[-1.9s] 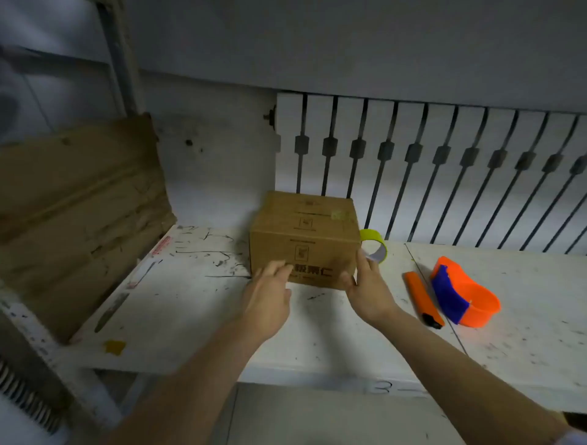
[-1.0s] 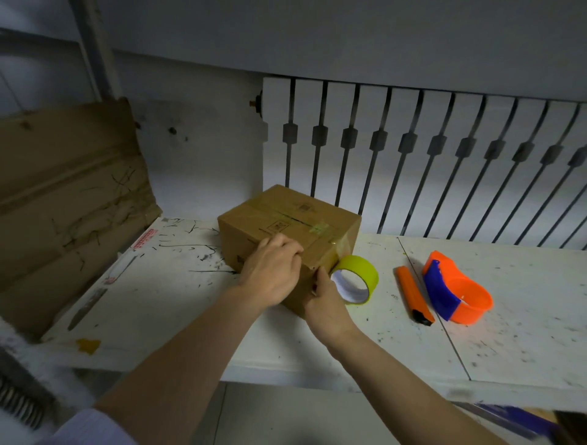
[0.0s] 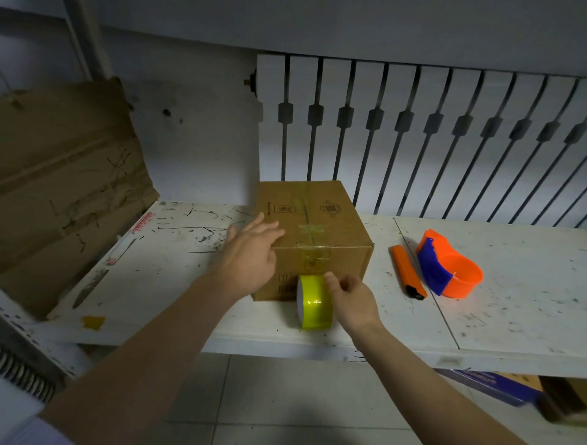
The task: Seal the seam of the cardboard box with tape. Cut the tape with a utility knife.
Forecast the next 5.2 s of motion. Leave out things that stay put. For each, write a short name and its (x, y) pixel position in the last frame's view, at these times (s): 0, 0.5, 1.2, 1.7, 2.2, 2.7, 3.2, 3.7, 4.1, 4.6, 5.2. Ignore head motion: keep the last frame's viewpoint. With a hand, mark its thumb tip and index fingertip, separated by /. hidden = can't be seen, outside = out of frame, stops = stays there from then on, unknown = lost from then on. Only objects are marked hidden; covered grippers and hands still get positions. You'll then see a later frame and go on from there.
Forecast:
small cardboard box: (310, 239) (315, 239) (319, 226) (319, 226) (318, 227) (318, 227) (314, 231) stops
yellow tape roll: (315, 301) (315, 304) (320, 290) (319, 295) (319, 310) (314, 304) (315, 304) (321, 307) (320, 309) (318, 307) (316, 306)
orange utility knife: (407, 272) (407, 272) (407, 272) (407, 272) (407, 272) (407, 272) (407, 272) (407, 272) (406, 268) (392, 290) (373, 278)
left hand: (271, 245)/(285, 218) (309, 251)/(318, 228) (330, 237)/(321, 223) (330, 239)/(320, 223) (329, 241)/(320, 223) (325, 239)/(319, 219) (295, 250)/(286, 233) (323, 277)/(304, 271) (322, 276)/(320, 272) (324, 273)/(319, 270) (324, 274)/(322, 275)
right hand: (327, 268)/(326, 283) (314, 293)/(307, 307) (323, 273)/(313, 283) (319, 269)/(310, 287) (328, 279)/(316, 295) (325, 278)/(310, 288) (322, 283)/(319, 296) (378, 285)/(379, 273) (396, 290)/(402, 279) (392, 302)/(396, 303) (375, 305)/(369, 269)

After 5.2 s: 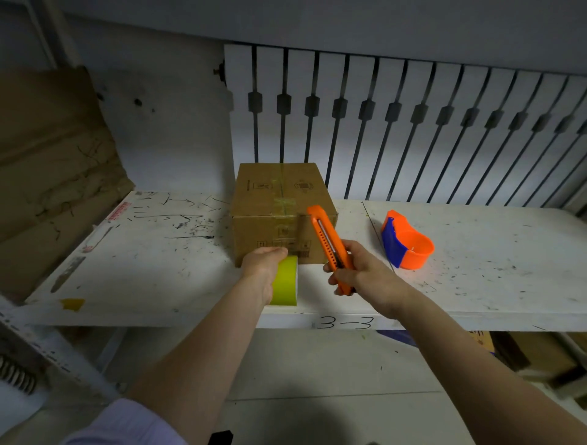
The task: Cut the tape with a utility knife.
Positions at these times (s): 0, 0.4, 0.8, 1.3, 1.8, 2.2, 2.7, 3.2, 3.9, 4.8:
yellow tape roll: (285, 280) (284, 282) (288, 283) (291, 286) (289, 287) (288, 287) (289, 286) (286, 287) (271, 291) (301, 279)
orange utility knife: (331, 249) (321, 247) (324, 242) (320, 232) (310, 233) (308, 234) (307, 237) (311, 241) (311, 272) (303, 288)
left hand: (290, 249)/(288, 250) (288, 250)/(286, 250) (291, 249)/(285, 254) (288, 247)/(281, 253) (284, 248)/(280, 253) (283, 247)/(280, 253) (281, 247)/(280, 254) (278, 249)/(278, 253) (262, 254)/(259, 256) (289, 252)/(288, 250)
right hand: (332, 272)/(328, 242) (332, 261)/(324, 250) (337, 252)/(333, 242) (331, 229)/(316, 214) (322, 223)/(306, 218) (322, 223)/(305, 220) (322, 226)/(302, 222) (328, 231)/(309, 226) (319, 271)/(311, 261) (300, 267)/(307, 250)

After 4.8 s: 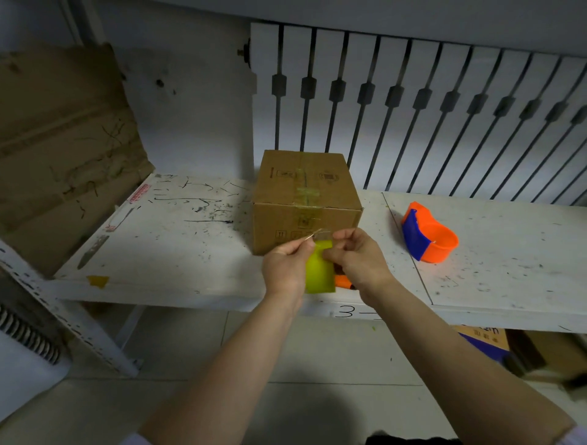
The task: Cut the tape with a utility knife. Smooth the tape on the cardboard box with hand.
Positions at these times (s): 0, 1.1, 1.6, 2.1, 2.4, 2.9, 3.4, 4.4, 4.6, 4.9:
yellow tape roll: (319, 267) (401, 262) stops
left hand: (313, 239)/(312, 236) (301, 211)/(300, 201) (306, 212)/(296, 192) (295, 230)/(296, 192) (292, 230)/(297, 186) (314, 222)/(295, 196) (303, 231)/(297, 191) (304, 206)/(299, 197) (303, 207)/(302, 189) (302, 220)/(303, 190)
right hand: (323, 254)/(331, 238) (351, 214)/(355, 200) (312, 211)/(323, 195) (306, 233)/(323, 197) (295, 225)/(324, 202) (310, 218)/(323, 200) (301, 231)/(323, 201) (319, 204)/(319, 201) (319, 207)/(318, 197) (304, 233)/(306, 203)

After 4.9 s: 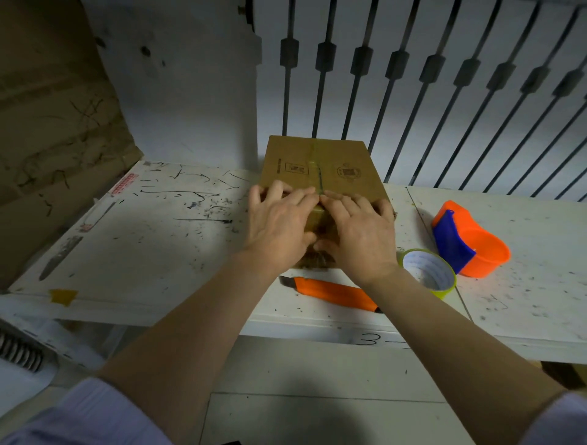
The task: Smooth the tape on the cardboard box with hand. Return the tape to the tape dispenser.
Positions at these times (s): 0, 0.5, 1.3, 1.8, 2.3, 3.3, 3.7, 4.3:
small cardboard box: (321, 197) (323, 192) (319, 178) (317, 183) stops
yellow tape roll: (427, 273) (427, 273) (427, 273) (406, 273) (395, 263) (332, 273) (331, 319) (330, 312)
left hand: (317, 226)/(319, 187) (320, 219)/(319, 171) (296, 201)/(303, 145) (345, 267)/(340, 230) (361, 287)/(352, 253) (317, 274)/(319, 279) (313, 279)/(320, 288) (305, 287)/(312, 261)
right hand: (319, 241)/(323, 204) (334, 218)/(339, 184) (349, 203)/(355, 156) (413, 274)/(434, 290) (417, 269)/(402, 266) (350, 303)/(340, 292) (334, 316)/(321, 274) (338, 308)/(325, 280)

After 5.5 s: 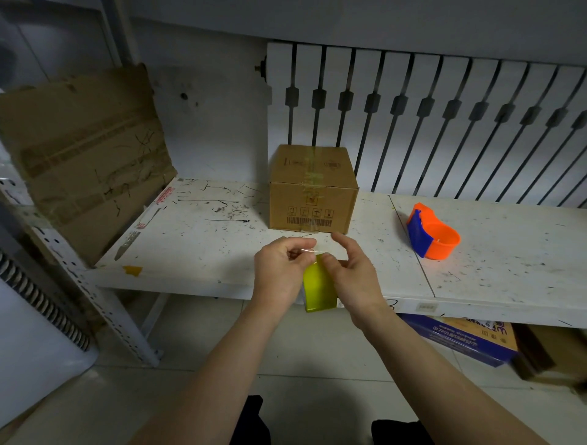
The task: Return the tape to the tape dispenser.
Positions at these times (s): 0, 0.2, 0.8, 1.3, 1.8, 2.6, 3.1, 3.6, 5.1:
yellow tape roll: (319, 284) (320, 278) (313, 282) (314, 276) (325, 286) (325, 282) (343, 260) (389, 229) (485, 239)
left hand: (312, 249)/(314, 235) (311, 250)/(316, 238) (312, 258)/(315, 245) (311, 261)/(313, 240) (327, 257)/(326, 249) (334, 258)/(317, 248) (335, 247)/(334, 239) (369, 241)/(374, 237) (393, 237)/(397, 238)
right hand: (325, 249)/(328, 228) (322, 249)/(324, 227) (319, 257)/(316, 248) (322, 250)/(317, 250) (331, 250)/(326, 255) (336, 253)/(335, 254) (348, 245)/(358, 249) (400, 229)/(397, 225) (468, 241)/(462, 234)

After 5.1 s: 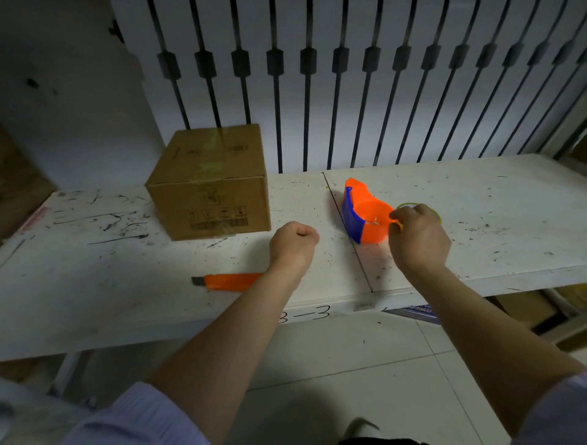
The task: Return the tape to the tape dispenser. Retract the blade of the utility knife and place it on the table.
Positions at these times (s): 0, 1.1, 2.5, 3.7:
yellow tape roll: (422, 212) (413, 225) stops
orange utility knife: (237, 282) (184, 297) (142, 347) (304, 215)
left hand: (313, 231)/(317, 231) (185, 294)/(189, 291) (204, 304)/(222, 306) (256, 240)/(266, 240)
right hand: (401, 220)/(394, 211) (250, 278)/(252, 286) (231, 313)/(224, 319) (323, 235)/(324, 211)

